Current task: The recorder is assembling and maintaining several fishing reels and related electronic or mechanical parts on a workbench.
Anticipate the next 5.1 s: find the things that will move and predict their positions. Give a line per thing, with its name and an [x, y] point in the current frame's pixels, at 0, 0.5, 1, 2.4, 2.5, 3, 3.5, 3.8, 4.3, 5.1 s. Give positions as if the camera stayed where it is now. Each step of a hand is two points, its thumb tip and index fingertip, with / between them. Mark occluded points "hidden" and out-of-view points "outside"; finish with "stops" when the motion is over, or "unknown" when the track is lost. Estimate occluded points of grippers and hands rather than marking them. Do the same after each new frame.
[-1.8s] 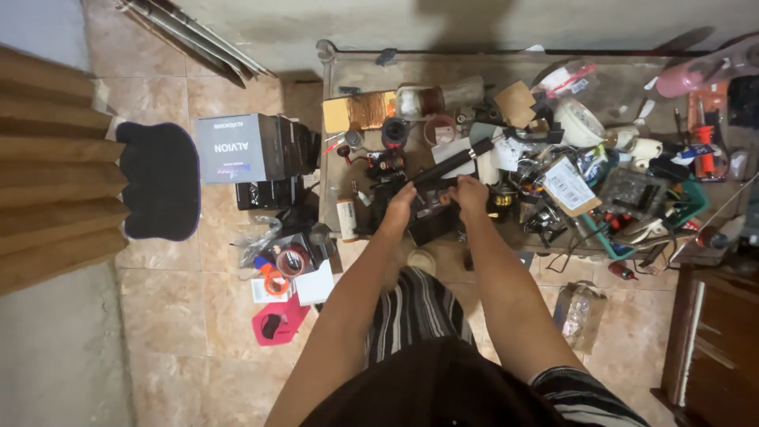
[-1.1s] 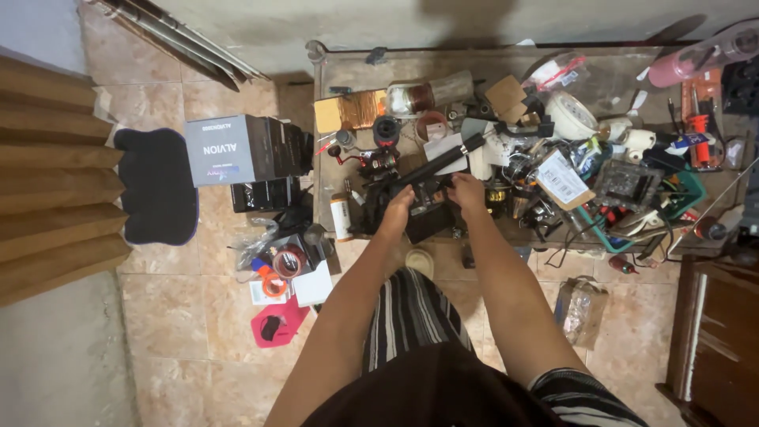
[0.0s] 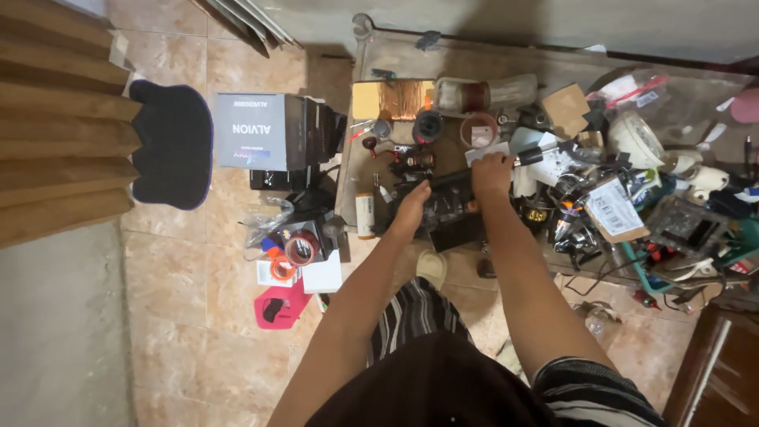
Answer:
black folded selfie stick tripod: [480, 170] [495, 154] [479, 191] [394, 324] [396, 333] [345, 363] [295, 360] [298, 326] [296, 305] [303, 305]
left hand: [427, 189]/[428, 180] [418, 190]/[420, 178] [412, 221]/[416, 205] [343, 331]/[345, 314] [346, 336]/[347, 320] [312, 363]/[312, 345] [280, 374]/[281, 358] [287, 355]/[290, 338] [294, 347]/[296, 334] [309, 387]/[315, 368]
right hand: [479, 170]/[481, 165] [499, 164]/[494, 144] [480, 204]/[470, 178] [395, 321]/[388, 312] [395, 331]/[388, 322] [351, 362]/[340, 353] [301, 364]/[292, 348] [299, 330]/[295, 317] [296, 309]/[288, 296] [364, 352]/[365, 344]

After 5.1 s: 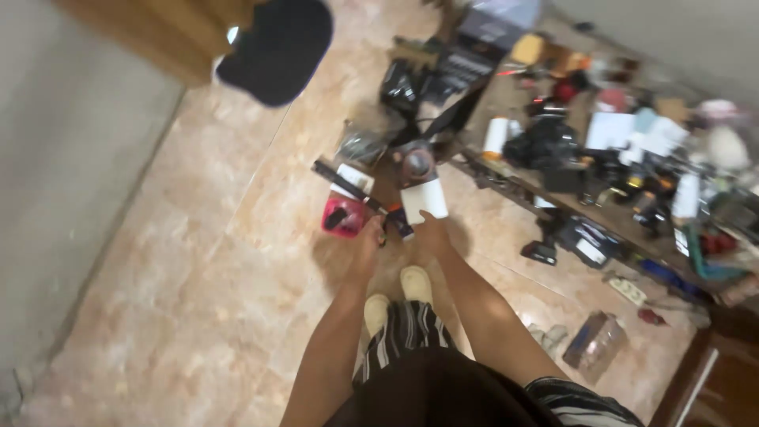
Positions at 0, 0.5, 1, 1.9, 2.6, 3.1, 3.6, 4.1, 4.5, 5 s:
crumpled black plastic bag: [546, 145] [546, 145] [546, 145] [546, 145] [546, 145] [546, 145] [546, 145] [524, 130] stops
left hand: [375, 216]/[378, 210] [463, 239]/[467, 233] [506, 243]/[512, 228] [682, 206]/[675, 195] [654, 132]/[641, 134] [601, 105]/[596, 104] [529, 124]/[522, 123] [522, 130]/[514, 125] [518, 132]/[504, 128] [529, 130]/[517, 125]
right hand: [415, 226]/[418, 220] [538, 250]/[552, 231] [613, 312]/[631, 294] outside [754, 221]/[748, 211] [711, 196]/[708, 191] [611, 162]/[609, 159] [550, 124]/[566, 117] [544, 119]/[552, 117] [549, 123]/[552, 116]

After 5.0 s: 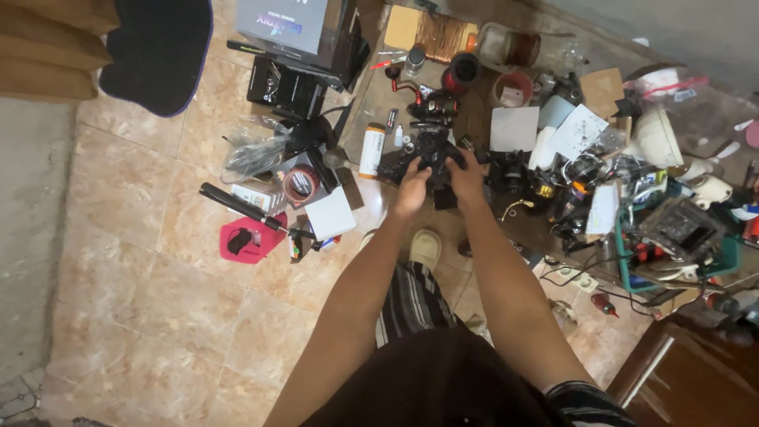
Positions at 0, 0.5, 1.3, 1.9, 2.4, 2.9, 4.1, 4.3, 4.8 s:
crumpled black plastic bag: [429, 154] [440, 148] [450, 149] [430, 175] [404, 256] [387, 291] [306, 278] [311, 276] [318, 257]
left hand: [427, 167]/[420, 155] [432, 161]/[426, 149] [444, 169]/[435, 156] [426, 202]/[418, 188] [406, 283]/[396, 273] [386, 323]/[381, 315] [298, 299]/[297, 292] [308, 297]/[301, 287] [318, 334]/[311, 318]
right hand: [447, 159]/[453, 147] [455, 154]/[458, 142] [465, 165]/[470, 150] [446, 202]/[453, 185] [422, 284]/[428, 269] [404, 320]/[409, 307] [311, 289]/[312, 275] [312, 293]/[311, 280] [333, 334]/[342, 310]

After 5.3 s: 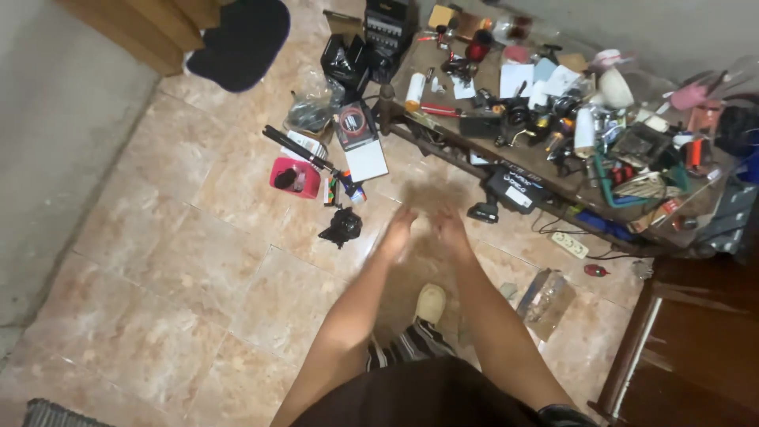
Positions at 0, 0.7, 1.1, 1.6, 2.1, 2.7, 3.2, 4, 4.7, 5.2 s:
small white bottle with orange cap: [415, 91] [415, 91] [415, 91] [422, 81] [424, 81] [393, 78] [361, 125] [315, 229] [296, 164] [296, 164]
left hand: [415, 211]/[409, 199] [430, 123]/[427, 118] [416, 73]/[413, 74] [415, 75]/[416, 77] [412, 78]/[413, 78] [396, 66]/[389, 61] [359, 122]/[352, 113] [306, 235]/[306, 231] [293, 196]/[286, 190] [344, 198]/[347, 195]
right hand: [434, 215]/[440, 198] [447, 120]/[450, 109] [432, 82]/[429, 77] [421, 81]/[431, 76] [418, 75]/[423, 69] [391, 77]/[393, 54] [361, 140]/[363, 119] [314, 239]/[310, 236] [300, 193]/[297, 190] [352, 201]/[347, 195]

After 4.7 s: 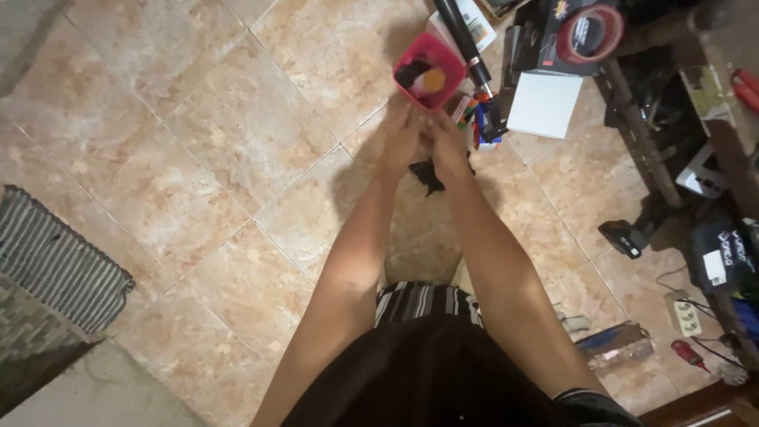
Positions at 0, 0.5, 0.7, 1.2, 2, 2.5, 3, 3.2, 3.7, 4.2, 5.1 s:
left hand: [418, 117]/[413, 99] [502, 182]/[504, 175] [567, 204]/[563, 193] outside outside outside outside outside outside outside outside
right hand: [431, 119]/[426, 109] [508, 191]/[503, 175] [592, 210]/[589, 194] outside outside outside outside outside outside outside outside

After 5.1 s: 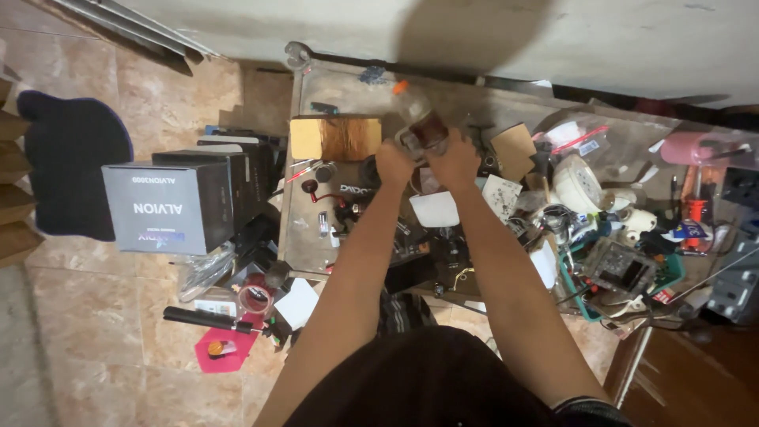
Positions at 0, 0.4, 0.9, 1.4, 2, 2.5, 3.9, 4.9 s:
clear plastic bottle with brown label and orange cap: [426, 125] [425, 127] [433, 131] [435, 145] [426, 221] [430, 306] outside outside
small clear plastic container: [409, 144] [407, 144] [411, 145] [405, 145] [446, 134] [446, 134] [446, 134] hidden
left hand: [404, 148]/[399, 150] [411, 143]/[400, 148] [403, 148]/[396, 148] [416, 154]/[403, 143] [435, 262]/[417, 222] [442, 366]/[424, 319] outside outside
right hand: [425, 154]/[450, 126] [422, 152]/[445, 135] [426, 157]/[450, 138] [430, 176]/[451, 159] [429, 270]/[449, 241] [427, 369]/[455, 330] outside outside

